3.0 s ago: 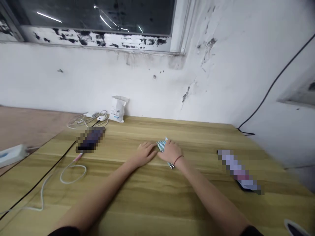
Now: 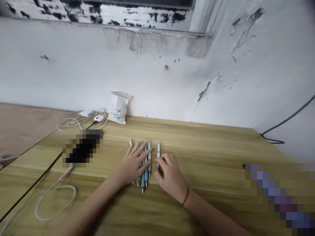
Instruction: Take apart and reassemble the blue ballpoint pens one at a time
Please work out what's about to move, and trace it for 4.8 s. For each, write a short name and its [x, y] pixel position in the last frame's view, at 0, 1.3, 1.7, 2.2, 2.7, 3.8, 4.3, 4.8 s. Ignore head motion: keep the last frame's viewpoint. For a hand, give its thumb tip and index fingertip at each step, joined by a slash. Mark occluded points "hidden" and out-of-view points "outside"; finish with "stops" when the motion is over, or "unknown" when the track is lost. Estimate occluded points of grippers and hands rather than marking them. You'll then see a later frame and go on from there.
bunch of pastel pens: [141, 167] [132, 149] [133, 146] [129, 151] stops
left hand: [150, 163]/[153, 149] [139, 158]/[147, 149] [134, 158]/[144, 144] [161, 158]/[163, 152] [158, 155]/[161, 152] [161, 161]/[167, 155] [164, 162]/[166, 156] [162, 162]/[169, 154]
right hand: [158, 169]/[155, 165] [167, 158]/[164, 153] [172, 157]/[169, 155] [173, 157]/[168, 154] [175, 156]/[174, 160] [173, 157]/[170, 160] [172, 159]/[170, 157] [174, 157]/[172, 156]

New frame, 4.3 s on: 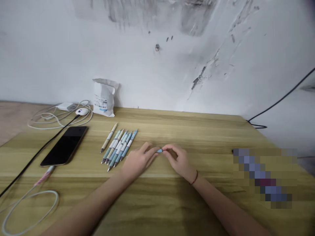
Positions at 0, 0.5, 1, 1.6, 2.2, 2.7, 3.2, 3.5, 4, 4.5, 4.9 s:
blue and white ballpoint pen: [151, 152] [150, 152] [148, 152] [148, 152] [149, 150] [150, 151] [150, 149] [150, 148] [151, 149] [157, 145] [158, 142]
left hand: [156, 155]/[159, 149] [155, 155]/[161, 147] [153, 155]/[159, 147] [154, 153]/[158, 148] [154, 152]/[158, 144] [155, 153]/[160, 146] [152, 152]/[160, 147] [152, 152]/[159, 147] [151, 152]/[159, 148] [151, 147]/[154, 141] [146, 144]/[148, 140]
right hand: [165, 151]/[163, 150] [167, 150]/[164, 149] [170, 147]/[167, 146] [168, 148]/[165, 146] [170, 145]/[169, 143] [167, 149]/[165, 147] [166, 149]/[165, 153] [165, 151]/[164, 150] [166, 151]/[164, 153] [172, 147]/[169, 147] [175, 146]/[172, 146]

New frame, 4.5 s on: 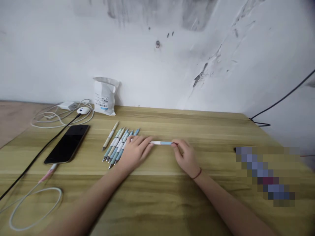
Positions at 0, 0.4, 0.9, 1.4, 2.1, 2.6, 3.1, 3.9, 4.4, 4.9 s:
blue and white ballpoint pen: [157, 143] [158, 140] [180, 128] [169, 122] [168, 117] stops
blue and white ballpoint pen: [133, 138] [133, 138] [137, 141] [135, 142] [136, 143] [138, 140] [149, 139] [150, 145] [149, 148] [148, 149]
left hand: [152, 145]/[155, 140] [147, 142]/[149, 139] [147, 145]/[147, 137] [146, 145]/[147, 140] [146, 145]/[147, 140] [139, 144]/[149, 135] [143, 140]/[141, 133] [150, 147]/[153, 142] [153, 150]/[158, 143] [152, 151]/[156, 145]
right hand: [174, 145]/[170, 145] [177, 144]/[173, 144] [186, 135]/[186, 139] [172, 130]/[173, 133] [169, 125]/[169, 129] [166, 126]/[169, 127] [166, 144]/[162, 142] [168, 147]/[164, 145] [165, 147]/[163, 146] [164, 146]/[162, 145]

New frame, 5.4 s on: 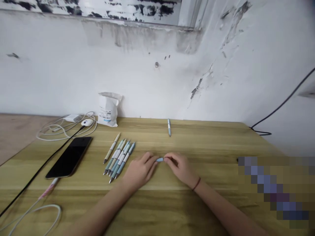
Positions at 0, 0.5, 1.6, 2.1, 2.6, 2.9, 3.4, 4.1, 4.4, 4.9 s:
right hand: [165, 159]/[164, 161] [166, 160]/[164, 158] [164, 163]/[162, 163] [167, 160]/[164, 160] [167, 156]/[164, 153] [169, 155]/[167, 152] [167, 158]/[164, 156] [166, 159]/[165, 161] stops

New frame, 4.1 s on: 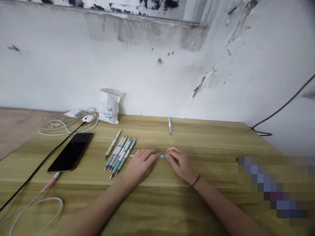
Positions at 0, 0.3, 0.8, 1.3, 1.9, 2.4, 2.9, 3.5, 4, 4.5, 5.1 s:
blue and white ballpoint pen: [149, 156] [149, 156] [149, 156] [158, 149] [158, 150] [179, 129] [180, 131] [173, 126] [175, 126] stops
blue and white ballpoint pen: [127, 155] [127, 155] [127, 155] [127, 155] [127, 155] hidden hidden hidden [128, 148] [127, 146] [152, 151]
left hand: [155, 160]/[161, 154] [155, 161]/[161, 155] [153, 160]/[160, 156] [151, 153]/[154, 147] [150, 151]/[153, 147] [148, 150]/[149, 139] [144, 150]/[142, 148] [141, 150]/[140, 151] [137, 149]/[134, 149] [133, 147]/[133, 148] [146, 144]/[140, 131]
right hand: [167, 156]/[165, 158] [166, 157]/[165, 158] [166, 158]/[165, 158] [174, 151]/[172, 150] [176, 151]/[171, 149] [191, 140]/[188, 139] [183, 138]/[184, 143] [173, 134]/[176, 139] [173, 151]/[173, 155] [173, 151]/[173, 153] [158, 166]/[156, 163]

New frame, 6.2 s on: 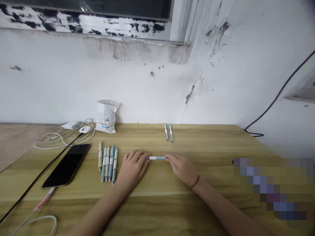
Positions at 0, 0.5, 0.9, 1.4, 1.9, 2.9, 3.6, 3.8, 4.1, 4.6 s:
blue and white ballpoint pen: [153, 158] [149, 165] [149, 167] [149, 167] [148, 167] [145, 167] [146, 164] stops
left hand: [148, 160]/[150, 156] [151, 166]/[155, 161] [154, 169]/[156, 162] [151, 168]/[156, 162] [154, 168]/[159, 161] [152, 166]/[154, 161] [150, 164]/[154, 157] stops
right hand: [169, 159]/[163, 158] [163, 163]/[161, 164] [163, 164]/[161, 162] [162, 164]/[160, 162] [164, 162]/[162, 162] [164, 161]/[161, 160] [165, 159]/[162, 159] [166, 158]/[163, 156] stops

